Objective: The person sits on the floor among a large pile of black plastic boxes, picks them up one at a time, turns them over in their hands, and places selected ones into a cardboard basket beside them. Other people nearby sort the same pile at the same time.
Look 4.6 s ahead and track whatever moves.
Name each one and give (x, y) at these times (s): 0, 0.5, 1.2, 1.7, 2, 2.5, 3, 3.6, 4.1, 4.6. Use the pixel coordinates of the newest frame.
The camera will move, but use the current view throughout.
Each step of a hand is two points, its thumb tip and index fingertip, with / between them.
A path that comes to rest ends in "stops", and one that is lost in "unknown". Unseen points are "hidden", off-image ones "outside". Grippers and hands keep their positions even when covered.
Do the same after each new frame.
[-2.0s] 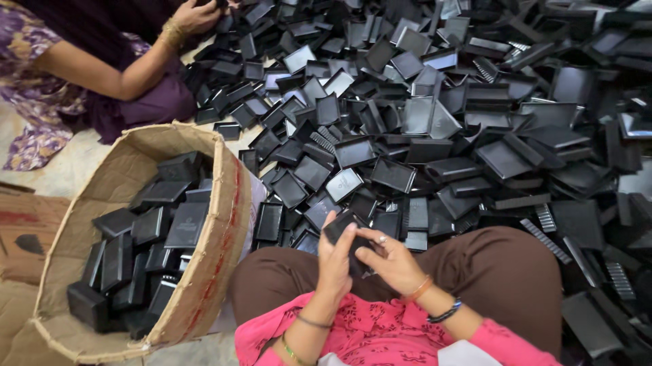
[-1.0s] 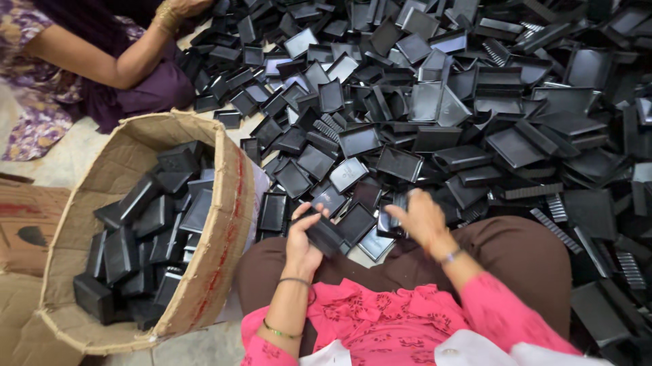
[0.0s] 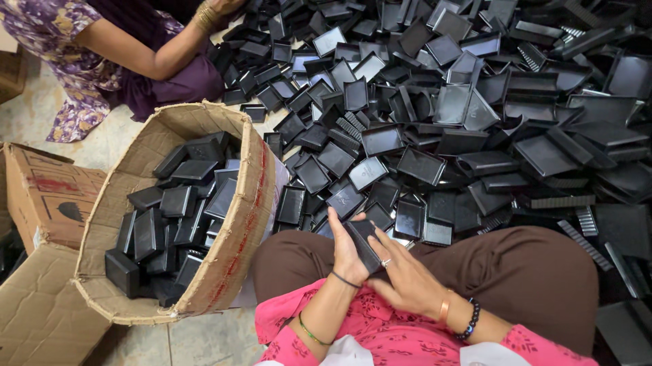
black plastic box: (365, 243) (190, 216) (183, 238) stops
black plastic box: hidden (383, 193) (330, 223) (351, 219) (339, 226) (163, 202) stops
black plastic box: hidden hidden hidden hidden hidden (314, 174) (318, 208) (323, 210) (347, 218) (352, 218)
left hand: (331, 213)/(363, 219) (188, 221)/(152, 232) (300, 194)/(332, 196) (315, 200)/(345, 192) (344, 218)/(335, 197) (229, 209)/(264, 186) (309, 188)/(300, 184) (300, 184)/(306, 187) (308, 186)/(341, 181) (309, 193)/(340, 195)
right hand: (370, 282)/(371, 236) (379, 211)/(386, 205) (374, 195)/(358, 174) (350, 231)/(353, 211) (358, 237)/(353, 219) (308, 193)/(307, 178) (347, 182)/(350, 165) (354, 206)/(342, 198) (359, 205)/(363, 179) (351, 253)/(357, 212)

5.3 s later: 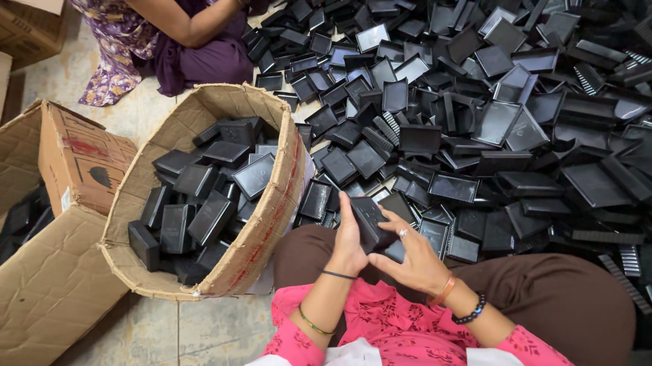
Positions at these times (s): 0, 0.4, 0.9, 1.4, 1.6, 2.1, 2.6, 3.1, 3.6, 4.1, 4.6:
black plastic box: (369, 224) (374, 214) (373, 227) (210, 188) (228, 198) stops
black plastic box: hidden hidden hidden (388, 204) (385, 205) (342, 236) (419, 233) (408, 232) (256, 208) (151, 196) (151, 196)
black plastic box: hidden hidden hidden hidden hidden hidden hidden hidden (400, 232) (381, 240) (375, 245)
left hand: (342, 195)/(373, 205) (340, 196)/(369, 190) (345, 198)/(368, 203) (242, 186)/(199, 188) (346, 210)/(317, 193) (334, 207)/(334, 201) (401, 203)/(408, 208) (401, 211)/(406, 201) (244, 200)/(260, 187) (374, 210)/(387, 223) (369, 220)/(365, 212)
right hand: (371, 257)/(379, 223) (388, 232)/(392, 202) (381, 263)/(389, 229) (377, 205)/(389, 203) (371, 211)/(377, 214) (398, 252)/(402, 246) (420, 244)/(445, 210) (411, 257)/(419, 226) (395, 254)/(402, 241) (400, 240)/(400, 238) (395, 194)/(395, 191)

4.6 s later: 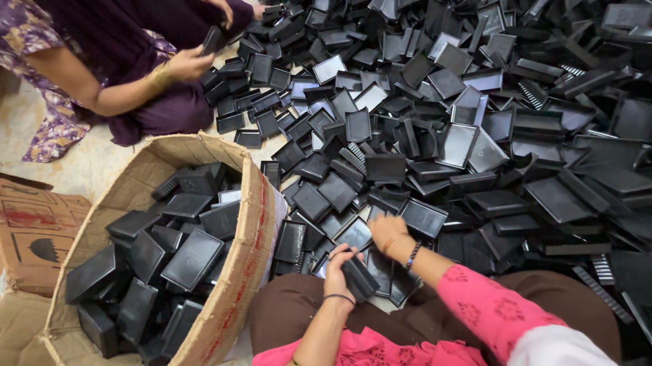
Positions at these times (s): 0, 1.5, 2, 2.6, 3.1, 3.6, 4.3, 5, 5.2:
black plastic box: (359, 278) (447, 297) (521, 322) (291, 257) (139, 214) stops
black plastic box: hidden hidden hidden hidden (548, 208) (516, 221) (368, 255) (404, 295) (415, 264)
left hand: (349, 253)/(344, 244) (424, 259)/(458, 252) (623, 340)/(582, 278) unknown
right hand: (372, 222)/(371, 219) (507, 351)/(506, 305) (576, 365)/(560, 310) (585, 263)/(607, 249) (543, 216)/(551, 188) (509, 236)/(513, 225) (457, 250)/(471, 214) (457, 256)/(460, 245) (422, 281)/(439, 249)

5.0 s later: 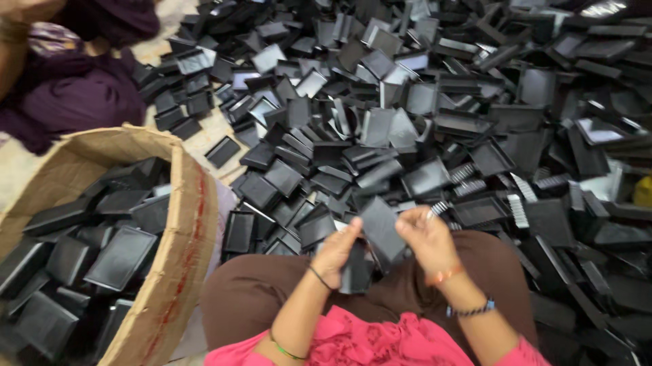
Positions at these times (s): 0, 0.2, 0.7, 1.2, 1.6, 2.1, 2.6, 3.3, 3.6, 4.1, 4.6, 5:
black plastic box: (354, 269) (359, 236) (339, 240) (349, 238) (361, 226) (418, 222) (409, 225) (366, 244) (378, 246) (372, 249) (103, 237) (127, 192)
left hand: (356, 222)/(363, 229) (338, 210)/(358, 212) (298, 212)/(333, 211) (316, 212)/(336, 207) (319, 214)/(355, 217) (406, 292)/(386, 267) (407, 264)/(384, 269) (346, 228)/(360, 219) (361, 229)/(370, 220) (349, 223)/(356, 232) (132, 239)/(80, 256) (344, 207)/(328, 202)
right hand: (398, 225)/(402, 216) (366, 252)/(380, 219) (350, 273)/(358, 237) (343, 262)/(356, 235) (367, 246)/(378, 227) (438, 223)/(431, 223) (433, 227)/(412, 226) (374, 266)/(373, 241) (389, 267)/(386, 245) (375, 277)/(382, 249) (393, 225)/(397, 196) (400, 210)/(397, 217)

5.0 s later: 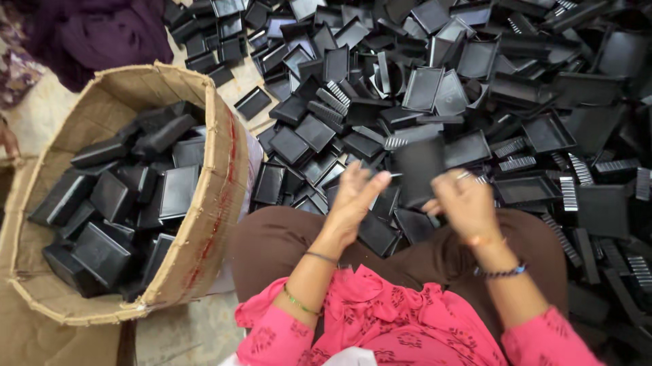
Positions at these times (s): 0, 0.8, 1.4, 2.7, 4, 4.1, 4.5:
black plastic box: (420, 171) (344, 210) (350, 205) (143, 176) stops
black plastic box: hidden hidden hidden (356, 185) (346, 206) (354, 213) (364, 197)
left hand: (375, 171)/(358, 165) (332, 167)/(342, 178) (310, 166)/(345, 169) (361, 179)/(349, 159) (344, 170)/(345, 173) (357, 170)/(359, 176) (336, 167)/(365, 164)
right hand: (434, 181)/(429, 188) (405, 182)/(409, 168) (353, 231)/(360, 194) (379, 200)/(381, 178) (388, 178)/(389, 165) (394, 180)/(393, 163) (369, 208)/(378, 186)

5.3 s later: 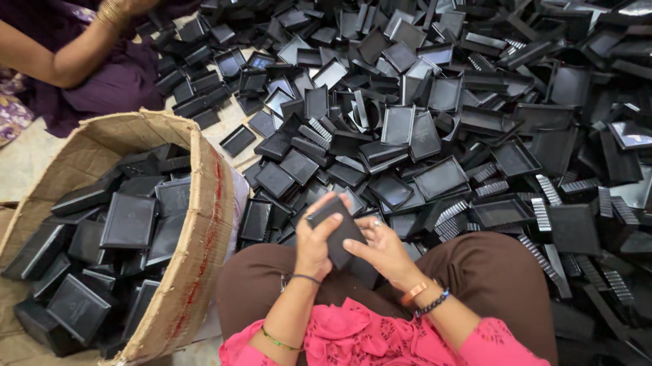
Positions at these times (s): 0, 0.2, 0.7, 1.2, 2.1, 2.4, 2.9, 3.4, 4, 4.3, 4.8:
black plastic box: (335, 230) (161, 208) (129, 223) (129, 223) (129, 223) (129, 223) (129, 223) (129, 223) (129, 223) (129, 223) hidden
black plastic box: hidden (387, 189) (308, 217) (358, 221) (343, 235) (142, 200) (168, 148) stops
black plastic box: hidden hidden (401, 196) (401, 196) (401, 196) (394, 197) (340, 219) (313, 211) (330, 209) (330, 222) (140, 219)
left hand: (336, 215)/(332, 192) (142, 210)/(165, 189) (301, 193)/(290, 183) (351, 202)/(357, 203) (314, 194)/(319, 210) (122, 225)/(184, 208) (327, 194)/(324, 186) (270, 189)/(306, 176) (327, 197)/(322, 184) (329, 206)/(325, 186) (332, 195)/(324, 198)
right hand: (350, 238)/(350, 225) (375, 202)/(386, 192) (363, 245)/(362, 232) (382, 223)/(389, 201) (350, 252)/(351, 231) (388, 208)/(381, 182) (351, 204)/(354, 198) (360, 226)/(362, 204) (342, 230)/(345, 203) (350, 230)/(351, 214) (413, 199)/(413, 198)

